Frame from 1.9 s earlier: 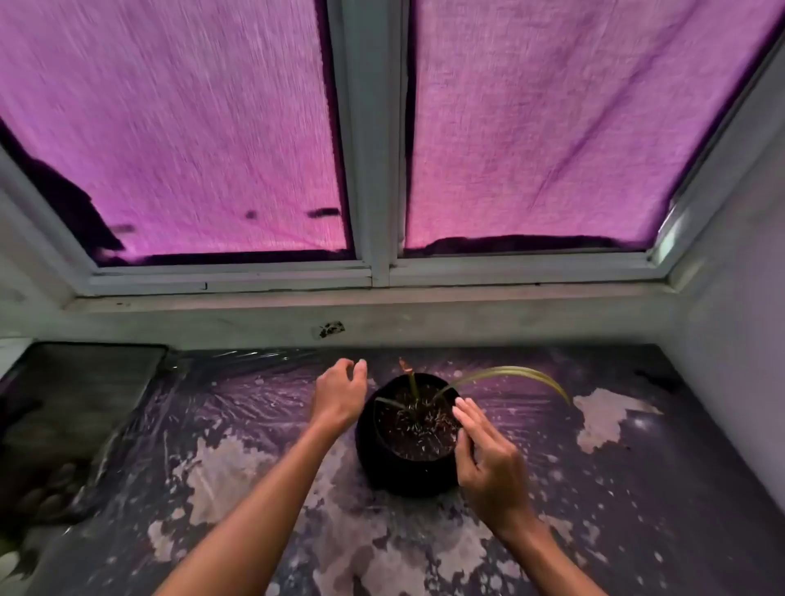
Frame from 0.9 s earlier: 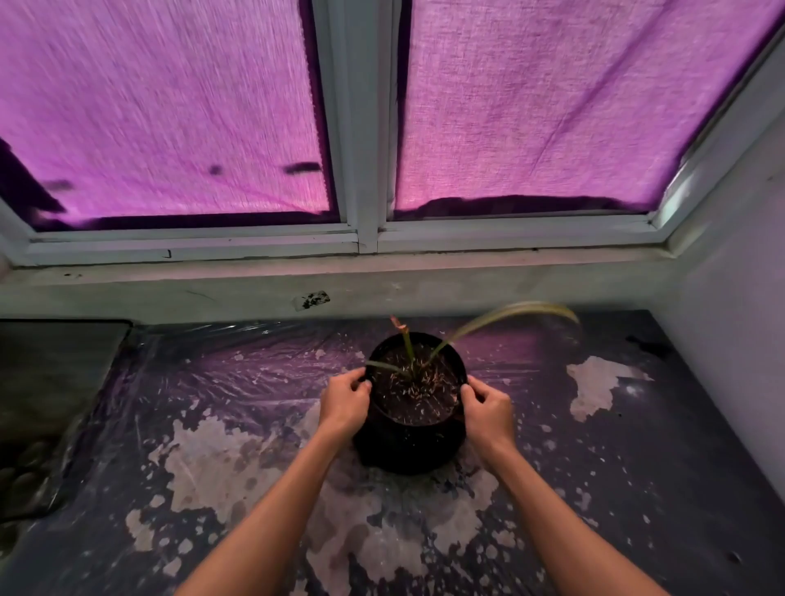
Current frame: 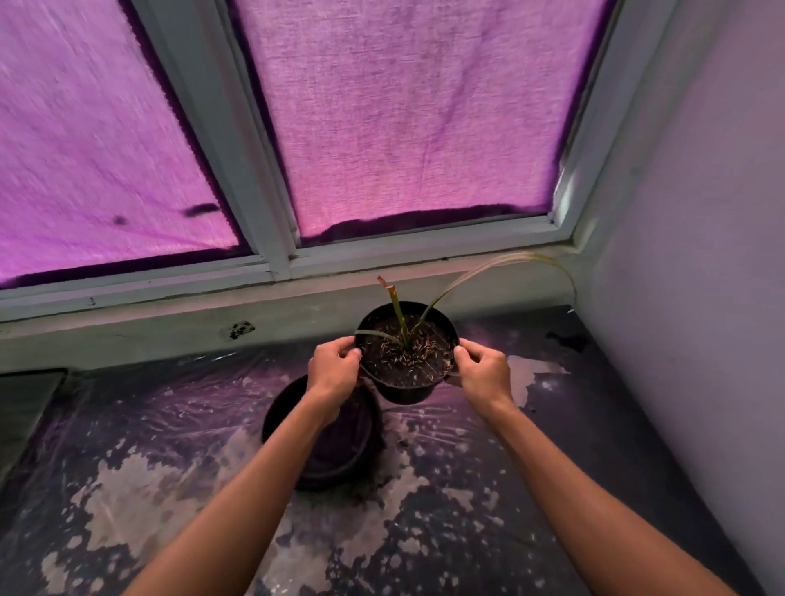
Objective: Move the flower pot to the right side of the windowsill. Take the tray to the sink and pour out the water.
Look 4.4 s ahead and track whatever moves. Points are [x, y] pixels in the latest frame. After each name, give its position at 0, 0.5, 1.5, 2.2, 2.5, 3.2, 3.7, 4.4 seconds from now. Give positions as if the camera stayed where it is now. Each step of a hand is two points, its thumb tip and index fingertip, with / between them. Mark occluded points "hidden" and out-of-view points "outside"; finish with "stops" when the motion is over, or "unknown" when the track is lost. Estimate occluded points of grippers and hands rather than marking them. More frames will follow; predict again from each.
black flower pot with plant: [406, 350] [528, 317] [555, 319] stops
round black plastic tray: [323, 433] [323, 433] [323, 433] [323, 433] [323, 433] [326, 429] [319, 434] [168, 552]
left hand: [356, 352]/[362, 340] [489, 323]/[497, 310] [537, 325]/[537, 314] [471, 344]/[468, 344] [377, 354]/[376, 355] [262, 447]/[274, 437] [252, 462]/[268, 435] outside/[82, 577]
right hand: [459, 348]/[449, 341] [582, 314]/[578, 309] [603, 321]/[601, 312] [550, 350]/[553, 346] [460, 357]/[467, 347] [379, 439]/[385, 424] [377, 441]/[387, 419] [252, 533]/[258, 498]

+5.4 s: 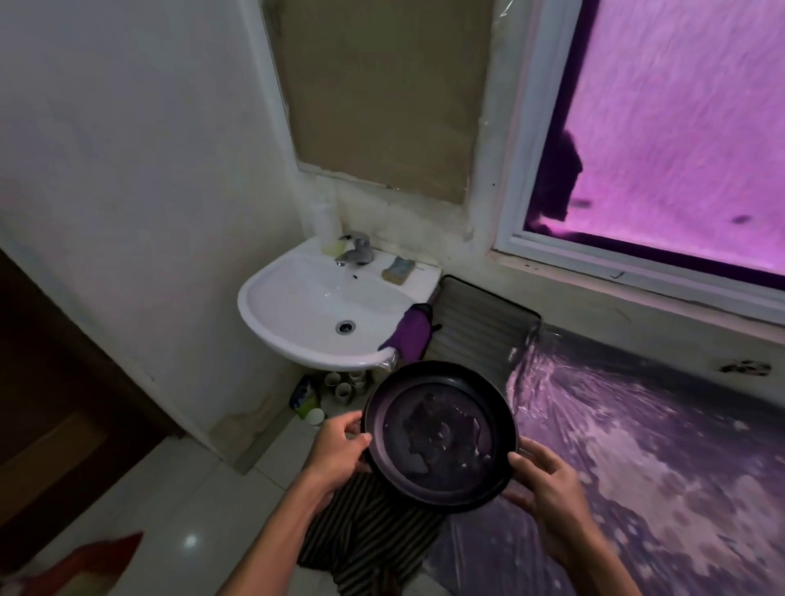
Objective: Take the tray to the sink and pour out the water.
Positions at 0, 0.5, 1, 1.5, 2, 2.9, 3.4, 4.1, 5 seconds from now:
round black plastic tray: [439, 435] [367, 337] [349, 285] [346, 289] [340, 284] [343, 255] [346, 252] [343, 250] [315, 327]
left hand: [367, 433]/[377, 412] [304, 327]/[314, 315] [297, 270]/[302, 259] [292, 273]/[295, 257] [286, 268]/[285, 252] [289, 242]/[282, 224] [288, 238]/[285, 225] [286, 239]/[279, 223] [270, 294]/[277, 294]
right hand: [509, 459]/[507, 443] [408, 347]/[410, 339] [372, 296]/[376, 287] [361, 303]/[367, 293] [354, 300]/[360, 291] [351, 268]/[353, 257] [351, 258]/[356, 250] [348, 253]/[351, 243] [337, 323]/[341, 321]

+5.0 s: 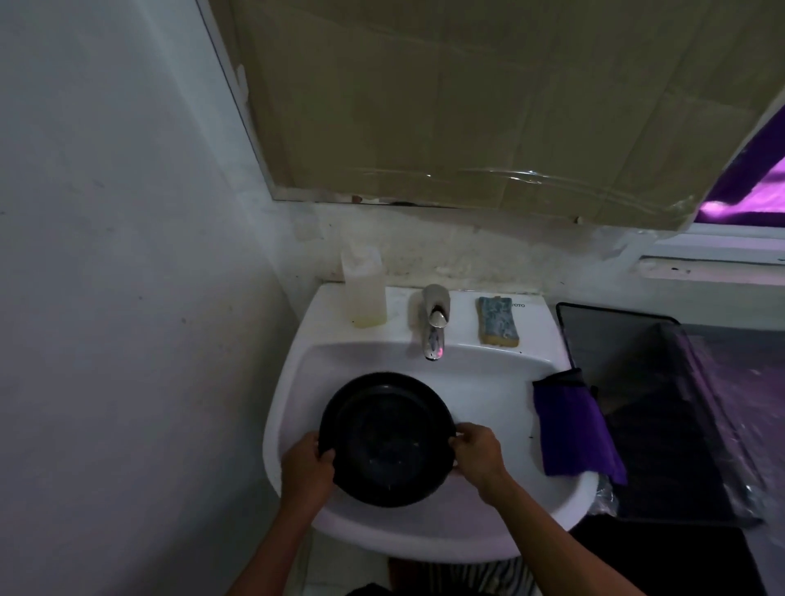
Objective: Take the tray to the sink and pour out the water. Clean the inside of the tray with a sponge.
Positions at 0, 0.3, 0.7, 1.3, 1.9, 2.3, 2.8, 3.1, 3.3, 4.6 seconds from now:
round black plastic tray: [388, 439] [409, 446] [420, 443] stops
yellow and blue-green sponge: [497, 321] [497, 321] [497, 321] [489, 337] [384, 402] [345, 305] [347, 269] [348, 267] [347, 268] [463, 435]
left hand: [325, 447]/[331, 436] [355, 453]/[359, 447] [371, 454]/[373, 446] [386, 417]/[382, 402] [385, 384]/[391, 385] [330, 291]/[337, 287] [339, 259]/[335, 257] [339, 265]/[335, 261] [340, 266]/[335, 261] [377, 431]/[364, 442]
right hand: [454, 443]/[447, 430] [475, 467]/[464, 444] [500, 396]/[502, 372] [502, 365]/[500, 370] [413, 380]/[407, 382] [348, 199]/[352, 220] [332, 216]/[336, 253] [341, 222]/[340, 254] [341, 221]/[341, 254] [475, 442]/[465, 438]

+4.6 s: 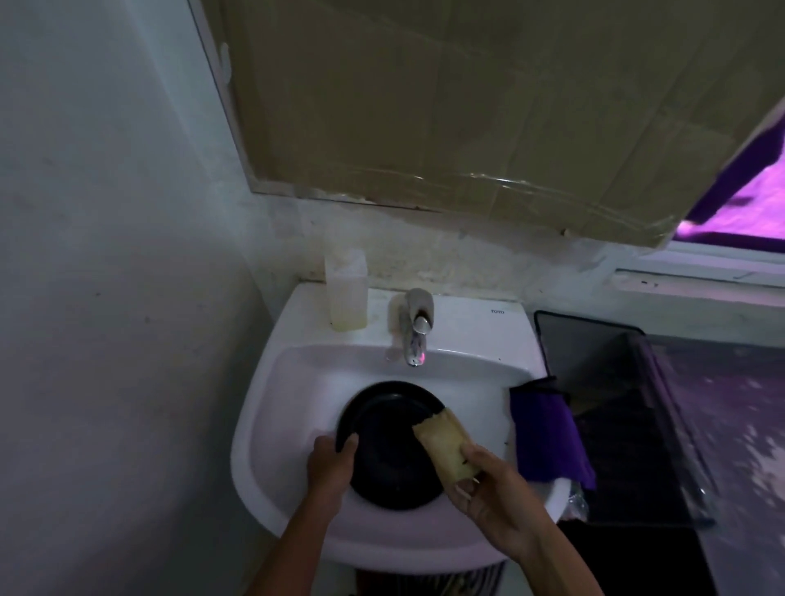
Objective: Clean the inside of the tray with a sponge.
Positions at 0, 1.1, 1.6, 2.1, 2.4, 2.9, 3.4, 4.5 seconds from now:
round black plastic tray: [396, 445] [399, 447] [398, 460] [417, 467] [401, 453] [391, 469] [365, 462] [380, 421]
yellow and blue-green sponge: [446, 446] [379, 447] [425, 414] [441, 412] [404, 426] [412, 412] [402, 424] [336, 398]
left hand: [354, 438]/[340, 448] [354, 485]/[356, 437] [362, 499]/[358, 445] [392, 507]/[385, 446] [379, 501]/[368, 434] [369, 532]/[363, 449] [328, 536]/[334, 489] [364, 482]/[328, 408]
right hand: [457, 452]/[446, 447] [379, 480]/[372, 444] [420, 448]/[415, 410] [439, 433]/[431, 403] [406, 454]/[386, 419] [408, 436]/[393, 405] [421, 453]/[389, 411] [334, 404]/[306, 396]

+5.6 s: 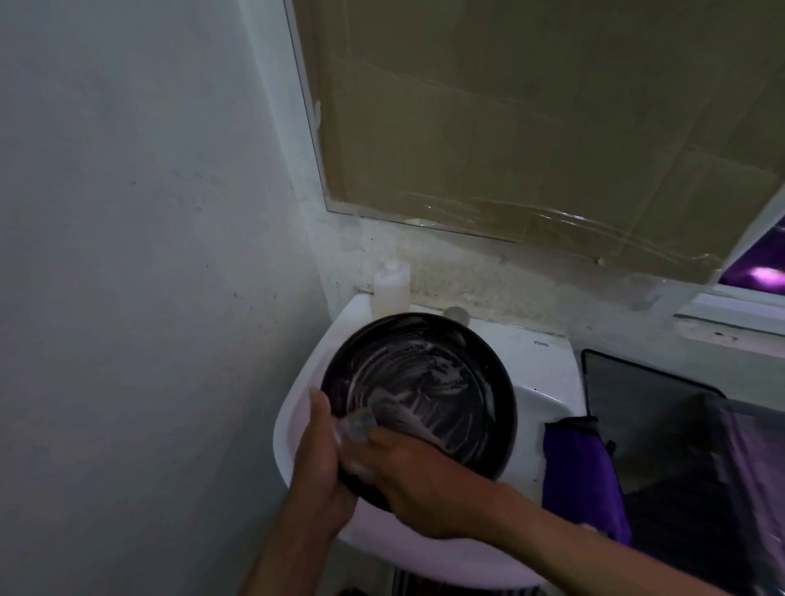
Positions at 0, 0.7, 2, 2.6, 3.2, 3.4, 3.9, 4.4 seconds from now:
round black plastic tray: [417, 410] [400, 417] [430, 428] [438, 419] [409, 380] [423, 400] [401, 361] [393, 299]
yellow and blue-green sponge: [355, 434] [403, 434] [410, 364] [390, 380] [389, 435] [423, 349] [446, 298] [418, 362]
left hand: [323, 385]/[376, 394] [324, 382]/[344, 377] [362, 391]/[382, 379] [371, 383]/[390, 375] [326, 356]/[352, 346] [344, 361]/[365, 350] [325, 336]/[349, 323] [331, 295]/[341, 274]
right hand: [359, 460]/[337, 454] [447, 462]/[393, 449] [409, 410]/[388, 357] [391, 433]/[370, 383] [437, 450]/[382, 439] [455, 396]/[420, 360] [461, 341]/[443, 301] [420, 382]/[402, 357]

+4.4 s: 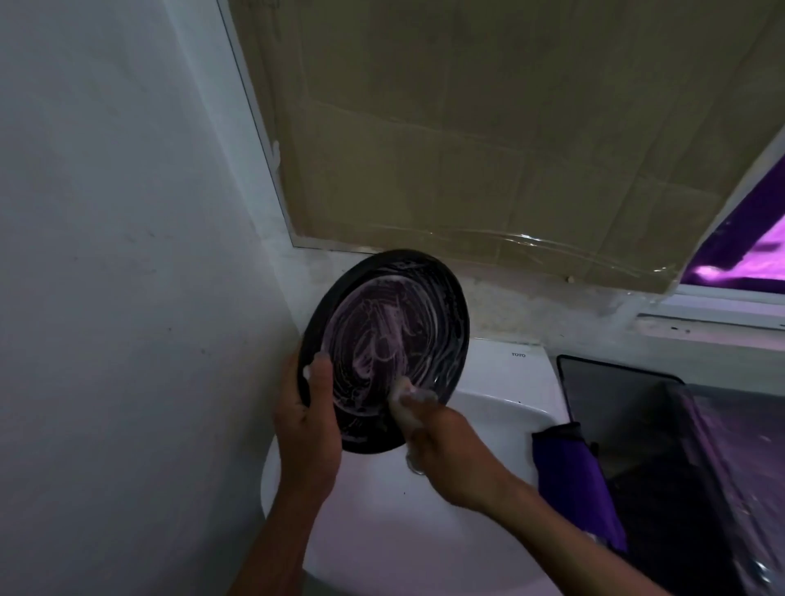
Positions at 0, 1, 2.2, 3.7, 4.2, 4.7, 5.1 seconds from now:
round black plastic tray: [384, 350] [389, 357] [417, 424] [388, 393] [390, 413] [389, 405] [374, 373]
yellow and blue-green sponge: [411, 403] [357, 434] [396, 330] [424, 324] [407, 333] [428, 339] [410, 396]
left hand: [319, 355]/[326, 330] [323, 360]/[322, 329] [351, 377]/[366, 365] [334, 361]/[334, 328] [327, 373]/[335, 349] [329, 370]/[341, 346] [315, 368]/[319, 341]
right hand: [416, 425]/[393, 399] [358, 406]/[354, 449] [414, 377]/[390, 336] [415, 344]/[414, 306] [425, 379]/[395, 348] [447, 390]/[424, 349] [395, 412]/[379, 409]

